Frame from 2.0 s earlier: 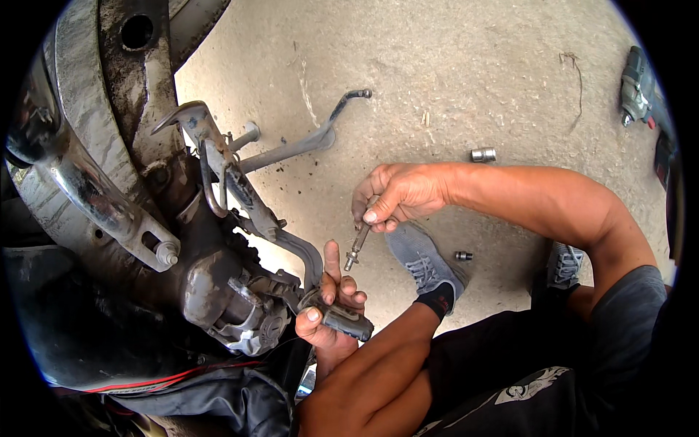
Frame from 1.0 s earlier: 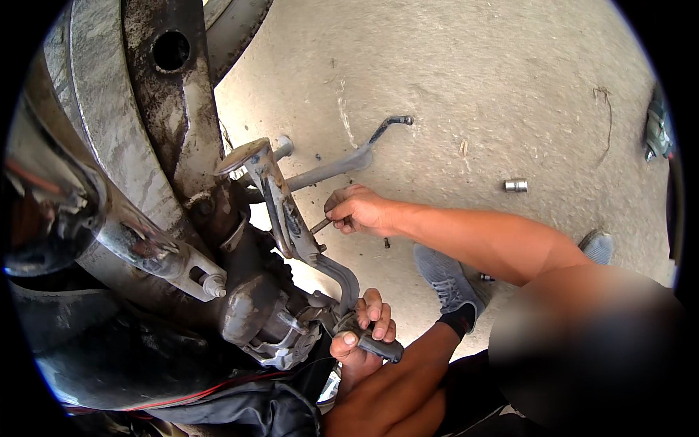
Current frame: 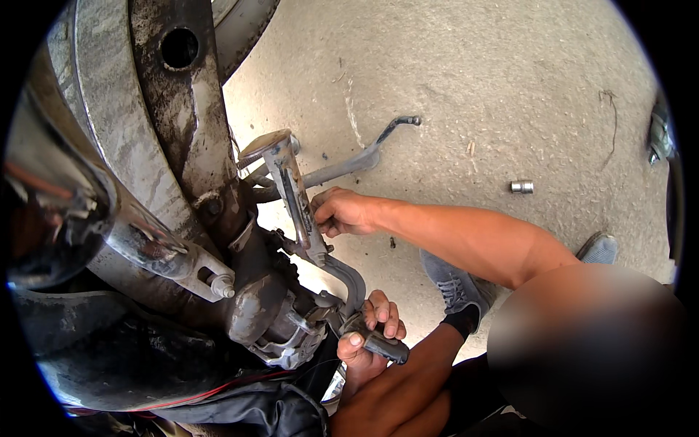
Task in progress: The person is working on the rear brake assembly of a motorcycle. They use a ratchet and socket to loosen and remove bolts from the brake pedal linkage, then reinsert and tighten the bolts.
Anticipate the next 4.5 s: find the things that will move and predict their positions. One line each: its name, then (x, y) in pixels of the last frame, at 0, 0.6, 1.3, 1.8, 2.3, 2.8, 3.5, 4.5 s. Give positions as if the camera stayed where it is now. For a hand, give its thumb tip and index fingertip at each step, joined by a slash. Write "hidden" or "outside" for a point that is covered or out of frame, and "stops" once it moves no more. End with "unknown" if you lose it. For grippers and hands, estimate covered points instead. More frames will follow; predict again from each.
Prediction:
left hand: (356, 337)/(371, 328) (354, 339)/(371, 329) (351, 334)/(376, 318) (352, 333)/(375, 312) stops

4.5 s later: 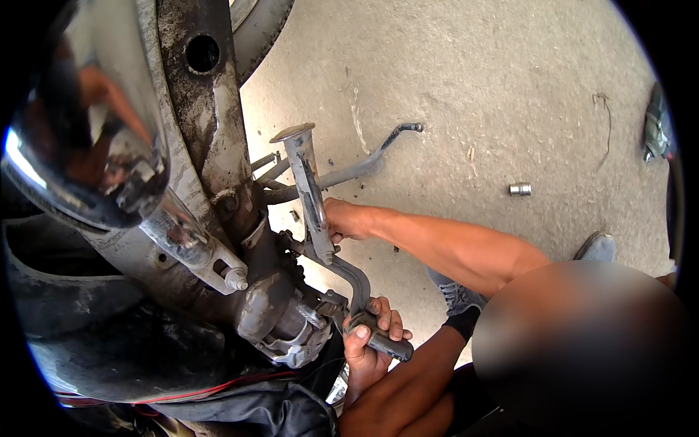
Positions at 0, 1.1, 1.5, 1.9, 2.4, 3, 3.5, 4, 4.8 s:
metal socket extension with bolt: hidden hidden hidden hidden hidden (303, 213) (314, 227) stops
right hand: (310, 225)/(313, 234) (313, 238)/(315, 229) (313, 246)/(315, 231) (315, 250)/(312, 239) (307, 234)/(308, 229) (303, 231)/(301, 225) (305, 222)/(307, 228) (309, 223)/(315, 234) (310, 224)/(316, 234)

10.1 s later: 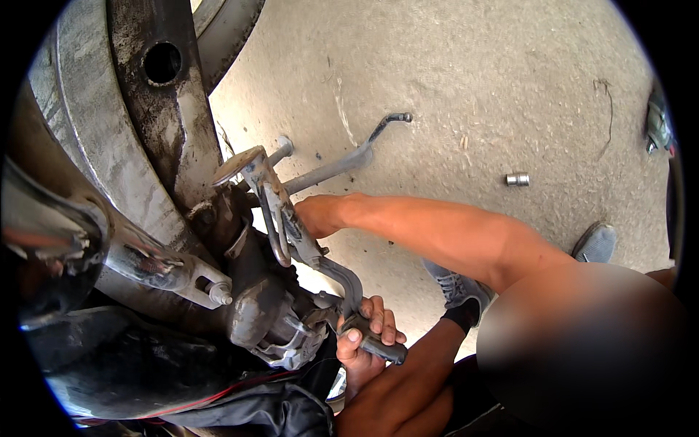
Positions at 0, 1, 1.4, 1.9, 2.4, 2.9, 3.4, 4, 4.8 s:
right hand: (298, 231)/(306, 231) (299, 223)/(305, 233) (300, 227)/(304, 233) (297, 224)/(311, 230) (298, 223)/(311, 225) (299, 222)/(308, 220) (299, 227)/(314, 229) (295, 224)/(296, 226) (291, 218)/(299, 230)

